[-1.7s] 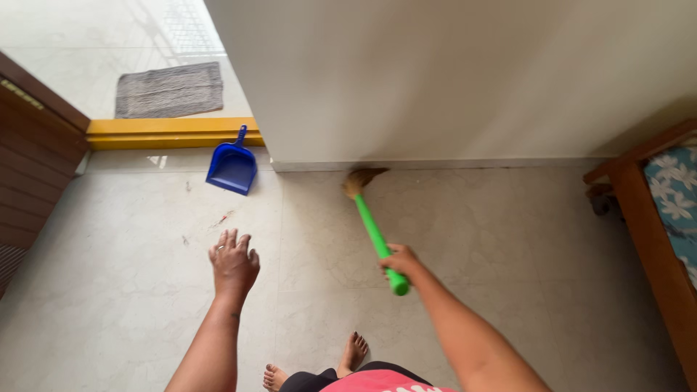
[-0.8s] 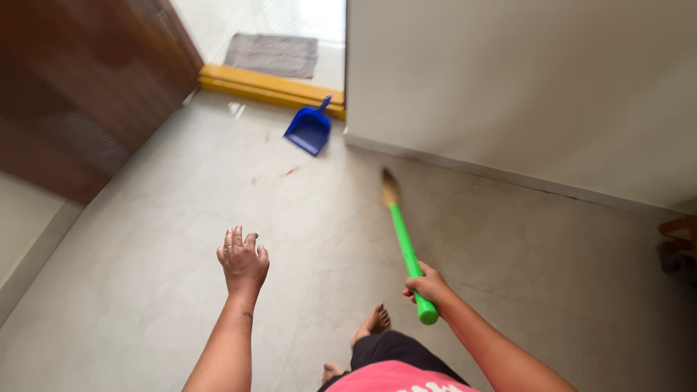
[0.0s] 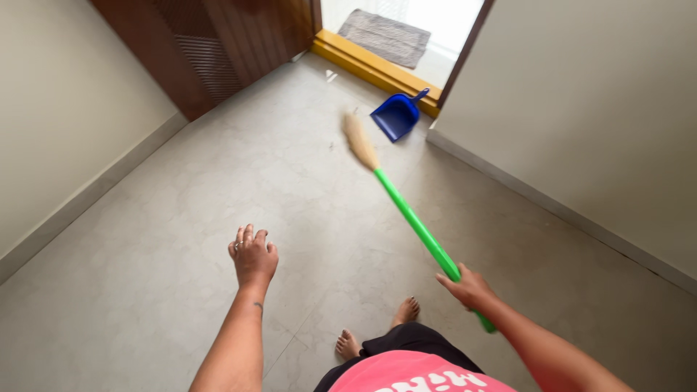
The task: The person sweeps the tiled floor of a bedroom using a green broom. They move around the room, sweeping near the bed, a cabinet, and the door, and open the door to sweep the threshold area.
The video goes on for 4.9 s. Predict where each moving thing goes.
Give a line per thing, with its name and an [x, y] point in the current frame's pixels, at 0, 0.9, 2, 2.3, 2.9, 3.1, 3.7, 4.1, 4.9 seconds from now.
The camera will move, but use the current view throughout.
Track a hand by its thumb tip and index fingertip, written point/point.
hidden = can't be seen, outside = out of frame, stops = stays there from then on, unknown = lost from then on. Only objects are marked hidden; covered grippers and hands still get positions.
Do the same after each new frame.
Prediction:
green-handled broom: [408, 213] [361, 183] [421, 173] [445, 254] [465, 178] [432, 190] [371, 214] [358, 183] [237, 219]
left hand: [269, 245]/[265, 234] [272, 264]/[264, 259] [291, 257]/[283, 252] [291, 255]/[283, 249] [297, 250]/[289, 243] [297, 246]/[290, 239] [271, 269]/[262, 263] [246, 288]/[236, 283] [155, 314]/[147, 310]
right hand: [441, 279]/[455, 275] [408, 211]/[406, 209] [479, 211]/[466, 193] [545, 250]/[510, 247] [541, 209]/[523, 192] [530, 235]/[509, 218] [439, 232]/[426, 218] [405, 222]/[395, 200] [302, 231]/[292, 222]

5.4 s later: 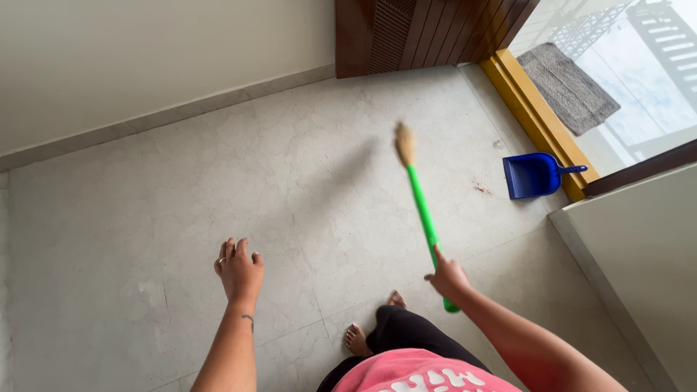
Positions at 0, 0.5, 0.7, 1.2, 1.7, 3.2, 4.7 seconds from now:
green-handled broom: [423, 209] [307, 255] [302, 227] [399, 126] [472, 110] [274, 106] [100, 113]
left hand: [253, 255]/[245, 242] [249, 249]/[239, 240] [254, 240]/[243, 230] [268, 201]/[260, 192] [277, 130]/[272, 121] [91, 138]/[75, 136] [13, 256]/outside
right hand: [426, 279]/[438, 245] [379, 252]/[354, 251] [382, 230]/[349, 228] [412, 158]/[414, 150] [452, 127]/[464, 131] [281, 130]/[284, 135] [163, 112]/[149, 105]

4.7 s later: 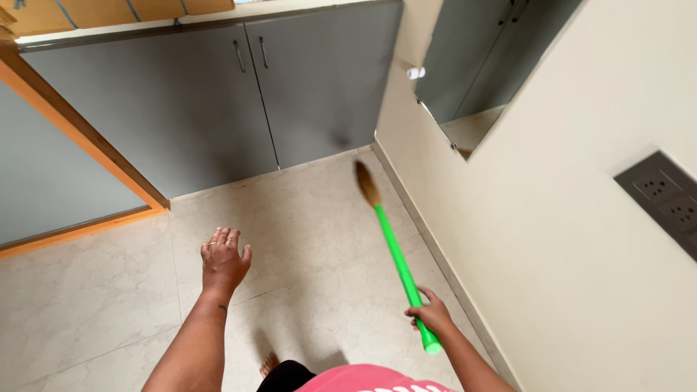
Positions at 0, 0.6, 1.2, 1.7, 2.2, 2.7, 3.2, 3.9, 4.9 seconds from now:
green-handled broom: [395, 253] [382, 242] [278, 233] [379, 207] [362, 195] [386, 184] [408, 172] [280, 181] [231, 196]
left hand: [246, 247]/[236, 231] [232, 234]/[221, 219] [208, 195]/[200, 183] [215, 195]/[207, 186] [220, 200]/[211, 192] [232, 197]/[221, 189] [218, 194]/[208, 188] [190, 214]/[178, 210] [153, 292]/[141, 294]
right hand: [408, 313]/[417, 288] [381, 277]/[384, 280] [318, 271]/[320, 251] [380, 252]/[400, 241] [394, 238]/[393, 219] [395, 220]/[402, 199] [416, 208]/[423, 189] [333, 201]/[317, 184] [292, 192]/[268, 187]

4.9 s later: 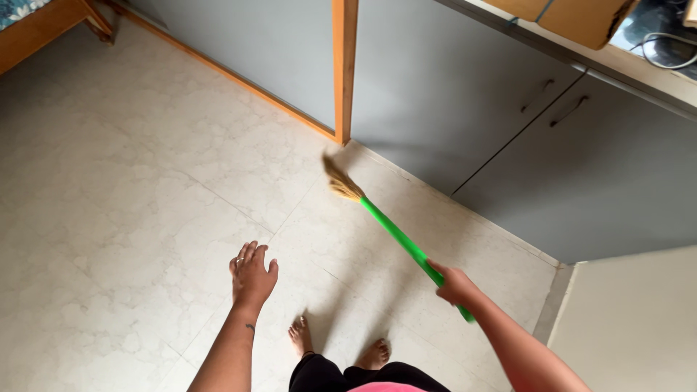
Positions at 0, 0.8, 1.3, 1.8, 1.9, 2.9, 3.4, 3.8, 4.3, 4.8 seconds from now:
green-handled broom: [394, 232] [399, 223] [319, 244] [427, 227] [439, 233] [419, 260] [331, 313] [337, 280] [435, 330] [238, 312]
left hand: [273, 261]/[265, 249] [246, 268]/[237, 257] [238, 275]/[229, 264] [240, 284]/[231, 273] [240, 286]/[231, 275] [237, 318]/[228, 303] [234, 321]/[227, 305] [236, 319]/[230, 303] [238, 317]/[232, 301] [183, 319]/[175, 303]
right hand: [447, 291]/[430, 259] [460, 292]/[443, 257] [374, 295]/[358, 266] [426, 282]/[439, 256] [429, 277]/[440, 256] [424, 328]/[439, 292] [388, 383]/[372, 340] [375, 361]/[374, 316] [433, 390]/[451, 354] [291, 371]/[285, 327]

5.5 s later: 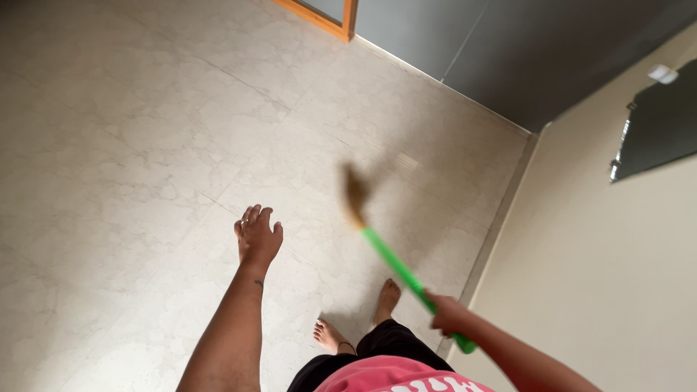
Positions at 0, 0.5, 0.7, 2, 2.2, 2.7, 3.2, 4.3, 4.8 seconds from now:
green-handled broom: [390, 258] [377, 232] [461, 249] [371, 201] [364, 208] [186, 270] [281, 150] [232, 156] [146, 248]
left hand: [277, 224]/[269, 212] [284, 221]/[277, 208] [286, 223]/[279, 210] [186, 261]/[175, 249] [146, 279]/[134, 268] [111, 304]/[99, 293] [82, 303]/[68, 297] [55, 305]/[37, 299] [55, 296]/[36, 292]
right hand: [435, 325]/[426, 287] [416, 315]/[420, 275] [456, 308]/[476, 283] [374, 251]/[388, 228] [361, 248]/[368, 235] [272, 298]/[246, 269] [290, 198]/[298, 181] [259, 197]/[260, 185] [243, 235]/[213, 231]

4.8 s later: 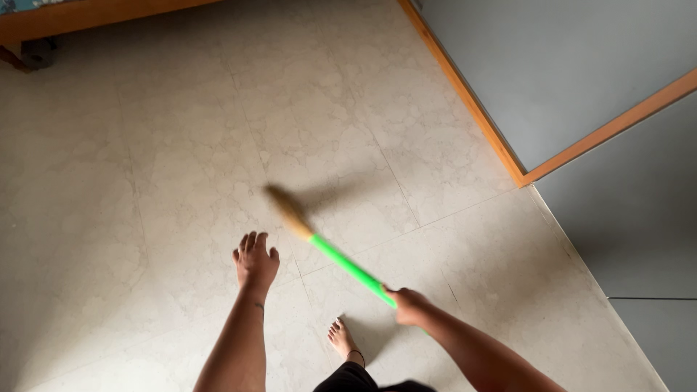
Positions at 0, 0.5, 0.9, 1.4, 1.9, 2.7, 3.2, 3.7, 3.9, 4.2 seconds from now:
green-handled broom: [333, 254] [416, 208] [486, 214] [360, 201] [478, 148] [326, 177] [458, 96] [413, 98] [317, 123] [296, 131]
left hand: [272, 249]/[264, 234] [277, 234]/[269, 222] [275, 215]/[268, 203] [286, 198]/[278, 188] [291, 180]/[278, 169] [286, 173]/[272, 163] [286, 164]/[273, 154] [271, 134]/[259, 125] [255, 122]/[241, 111] [241, 111]/[228, 100]
right hand: [407, 312]/[384, 282] [444, 288]/[449, 249] [460, 242]/[467, 240] [412, 247]/[396, 216] [473, 188]/[479, 174] [401, 194]/[369, 179] [479, 145]/[479, 117] [427, 144]/[423, 126] [378, 162]/[358, 143] [372, 164]/[347, 146]

